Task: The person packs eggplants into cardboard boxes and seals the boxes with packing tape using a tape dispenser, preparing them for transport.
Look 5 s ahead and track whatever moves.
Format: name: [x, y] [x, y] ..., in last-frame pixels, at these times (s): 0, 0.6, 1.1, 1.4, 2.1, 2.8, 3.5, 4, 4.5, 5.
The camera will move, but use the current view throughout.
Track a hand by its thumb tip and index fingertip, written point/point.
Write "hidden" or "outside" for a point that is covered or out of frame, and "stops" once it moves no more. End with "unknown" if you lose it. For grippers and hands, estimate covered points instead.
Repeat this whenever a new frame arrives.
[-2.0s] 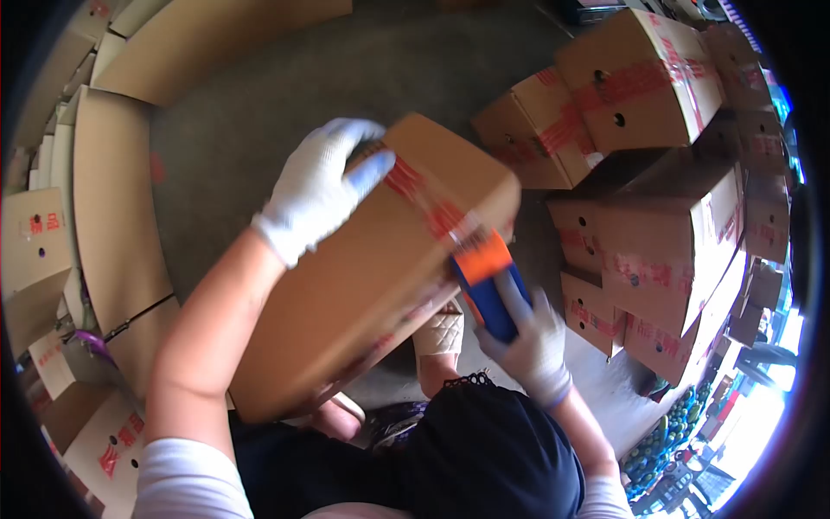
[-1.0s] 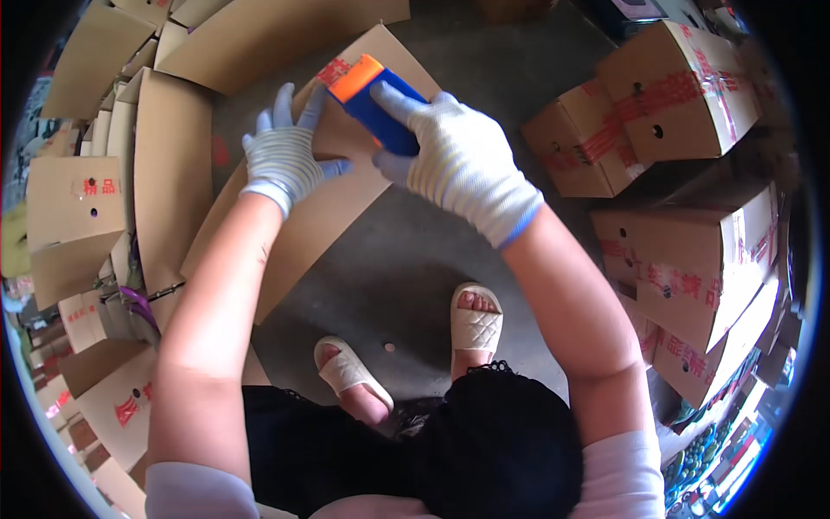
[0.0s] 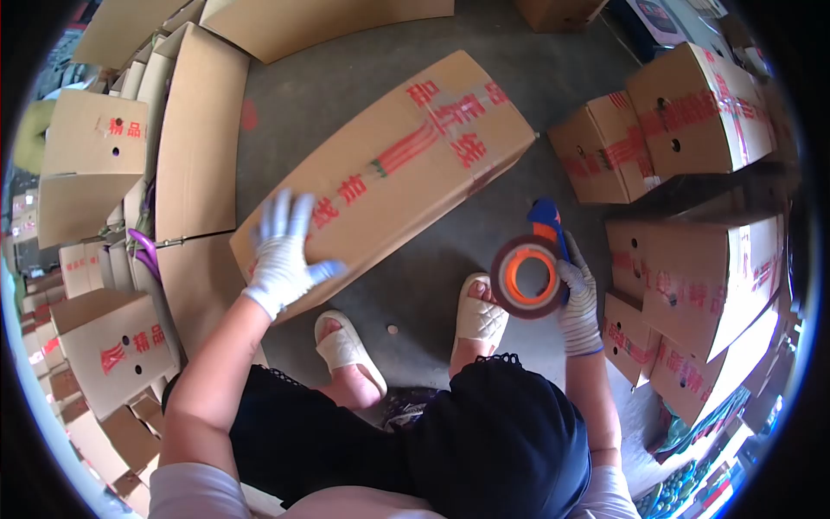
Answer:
blue and orange tape dispenser: [534, 259] [606, 176] [499, 397] [512, 435] [485, 351] [284, 246] [293, 258] [353, 274] [368, 254] [417, 271]
long cardboard box: [386, 182] [435, 175] [437, 194] [424, 219] [424, 219] [388, 162] [337, 167] [309, 161] [315, 141] [332, 142]
left hand: [327, 263]/[297, 192] [371, 294]/[324, 218] [432, 354]/[443, 326] [441, 358]/[451, 349] [314, 216]/[321, 234] [329, 279]/[299, 254] [275, 263]/[243, 234] [273, 253]/[222, 208] [265, 254]/[220, 206] [291, 273]/[233, 219]
right hand: [555, 263]/[554, 234] [651, 185]/[648, 121] [501, 450]/[539, 362] [523, 475]/[534, 435] [498, 406]/[494, 347] [296, 281]/[310, 252] [317, 293]/[300, 253] [381, 318]/[358, 271] [384, 289]/[371, 256] [405, 269]/[412, 258]

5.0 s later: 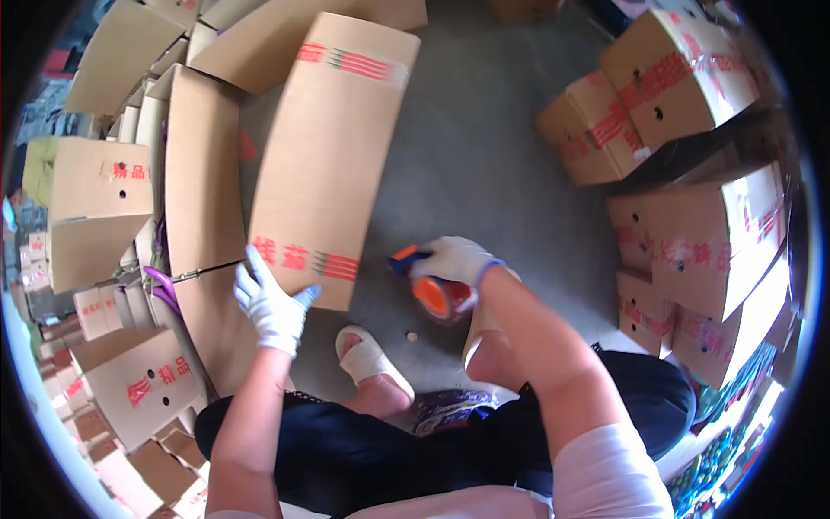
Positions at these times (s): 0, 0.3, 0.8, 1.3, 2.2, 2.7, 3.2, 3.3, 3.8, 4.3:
blue and orange tape dispenser: [428, 275] [577, 247] [561, 154] [452, 45] [536, 224] [560, 247] [529, 348] [542, 351] [590, 307] [646, 280]
long cardboard box: [331, 162] [378, 165] [391, 178] [386, 159] [552, 41] stops
long cardboard box: [136, 383] [136, 383] [136, 383] [136, 383] [136, 383] [117, 395] [132, 412] [131, 415] [168, 388] [278, 285]
left hand: [308, 292]/[246, 247] [378, 318]/[363, 273] [272, 253]/[265, 247] [288, 243]/[277, 238] [377, 230]/[383, 204] [131, 423]/[124, 417] [176, 462]/[151, 431] [188, 473]/[145, 444] [157, 428]/[129, 424] [320, 274]/[274, 257]
right hand: [416, 275]/[421, 263] [566, 266]/[566, 222] [597, 140]/[576, 107] [465, 19]/[463, 20] [587, 224]/[550, 185] [635, 280]/[598, 212] [578, 415]/[559, 238] [589, 404]/[564, 241] [642, 343]/[619, 217] [693, 305]/[667, 247]

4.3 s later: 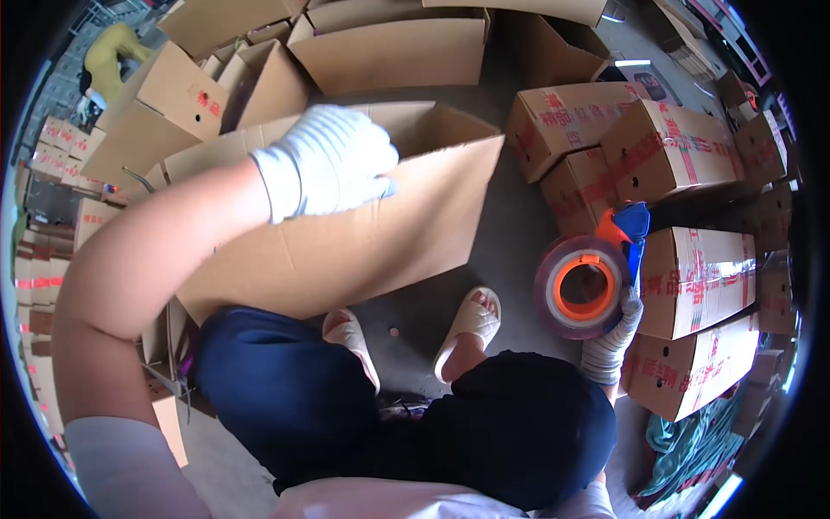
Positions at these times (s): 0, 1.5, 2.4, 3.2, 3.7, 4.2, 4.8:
blue and orange tape dispenser: [597, 272] [555, 254] [541, 212] [462, 135] [449, 191] [421, 227] [382, 136]
long cardboard box: [331, 214] [407, 259] [389, 240] [399, 226] [373, 230] [382, 216] [374, 212]
left hand: [386, 192]/[359, 175] [308, 239]/[298, 233] [279, 242]/[268, 233] [330, 244]/[313, 220] [273, 201]/[296, 213] [340, 224]/[331, 185] [340, 256]/[329, 202]
right hand: [632, 288]/[615, 255] [579, 261]/[587, 232] [549, 230]/[552, 180] [479, 155]/[463, 108] [446, 192]/[452, 160] [436, 258]/[425, 212] [369, 113]/[380, 108]

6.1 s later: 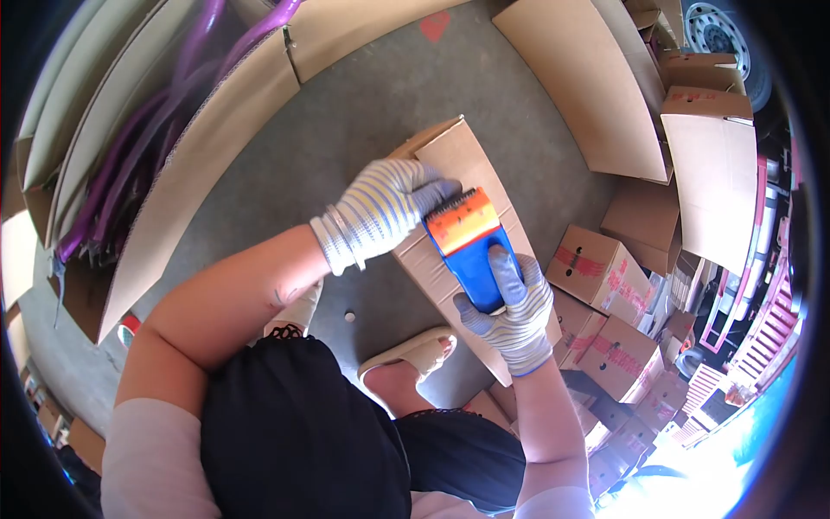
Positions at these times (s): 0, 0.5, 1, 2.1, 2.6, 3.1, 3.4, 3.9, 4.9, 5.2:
blue and orange tape dispenser: [473, 247] [478, 239] [489, 237] [549, 389] [558, 377] [550, 373] [540, 367] [509, 322] [514, 348] [536, 327]
long cardboard box: [469, 247] [469, 247] [470, 251] [536, 326] [535, 321] [529, 313] [523, 314] [512, 273] [374, 189] [388, 187]
left hand: [455, 187]/[454, 200] [395, 143]/[385, 148] [458, 154]/[429, 135] [522, 273]/[533, 245] [534, 266]/[528, 237] [523, 264]/[534, 244] [516, 259]/[529, 241] [519, 275]/[540, 257] [284, 82]/[271, 46] [306, 64]/[269, 56]
right hand: [463, 297]/[489, 247] [481, 295]/[496, 237] [490, 292]/[504, 238] [546, 413]/[554, 393] [556, 404]/[566, 380] [549, 398]/[560, 371] [532, 386]/[552, 357] [501, 343]/[522, 318] [511, 360]/[539, 333] [528, 343]/[561, 320]

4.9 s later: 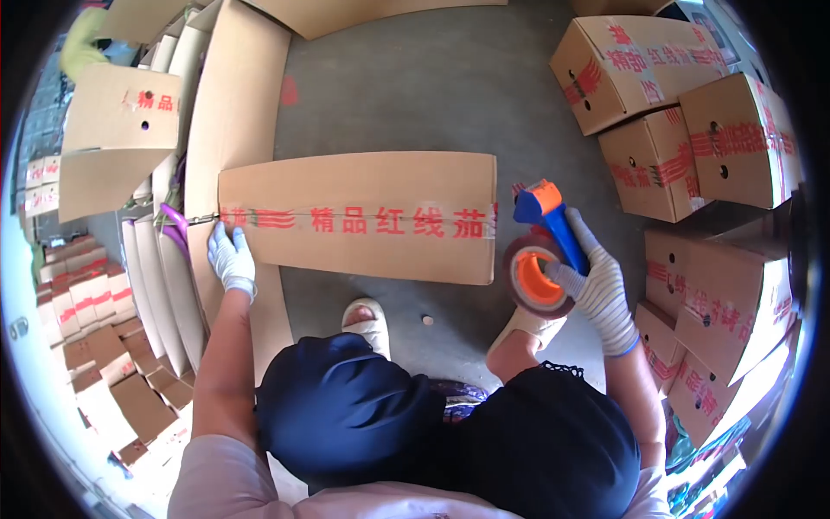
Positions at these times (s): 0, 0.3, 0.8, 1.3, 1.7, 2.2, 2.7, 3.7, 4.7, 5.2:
blue and orange tape dispenser: [545, 253] [537, 210] [679, 266] [634, 328] [599, 260] [623, 266] [462, 79] [493, 126] hidden [434, 448]
long cardboard box: [361, 218] [372, 205] [414, 201] [498, 261] [501, 226] [501, 245] [425, 192] [387, 113] [439, 227] [456, 271]
left hand: [237, 229]/[218, 221] [236, 211]/[228, 221] [378, 200]/[348, 138] [509, 314]/[512, 265] [577, 193]/[581, 198] [488, 153]/[483, 159] [499, 249]/[463, 173] [353, 56]/[335, 57] [396, 292]/[341, 221] [413, 359]/[434, 358]
right hand: [550, 270]/[571, 209] [545, 237]/[566, 173] [666, 293]/[715, 261] [607, 361]/[664, 330] [588, 319]/[615, 259] [613, 313]/[629, 266] [473, 122]/[488, 110] [497, 150]/[497, 124] unknown

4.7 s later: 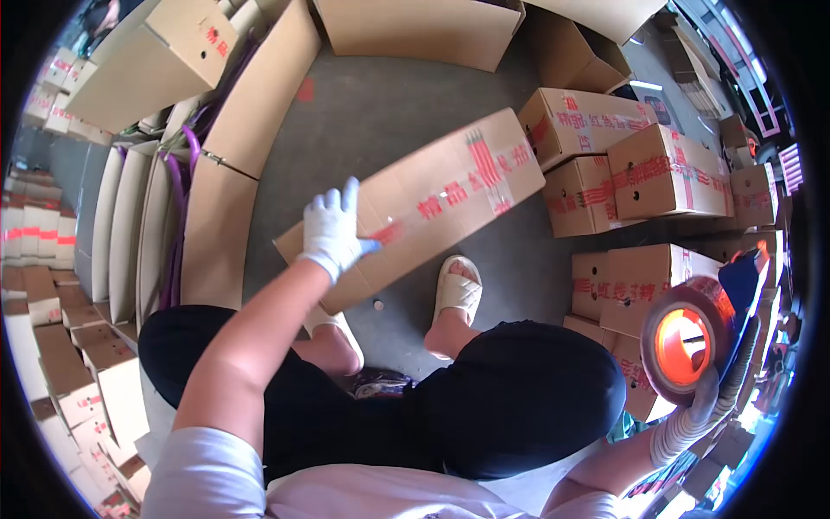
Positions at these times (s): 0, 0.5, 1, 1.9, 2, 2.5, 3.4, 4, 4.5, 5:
blue and orange tape dispenser: [703, 324] [416, 346] [369, 310] [296, 206] [295, 206] [375, 315] [462, 240] [509, 122] [566, 40] [561, 213]
long cardboard box: [415, 208] [422, 243] [422, 243] [396, 191] [397, 187] [375, 166] [388, 175] [407, 196] [441, 136] [507, 83]
left hand: [374, 248]/[349, 179] [400, 271]/[408, 289] [332, 211]/[321, 218] [300, 265]/[280, 232] [319, 283]/[295, 234] [270, 203]/[261, 176] [314, 263]/[304, 229] [277, 225]/[305, 220] [282, 200]/[321, 186] [449, 76]/[430, 52]
right hand: [715, 371]/[746, 321] [413, 391]/[430, 344] [366, 364]/[382, 303] [291, 217]/[305, 205] [290, 218]/[306, 207] [371, 356]/[380, 309] [469, 216]/[458, 217] [529, 111]/[523, 115] [597, 31]/[584, 23] [616, 204]/[555, 184]

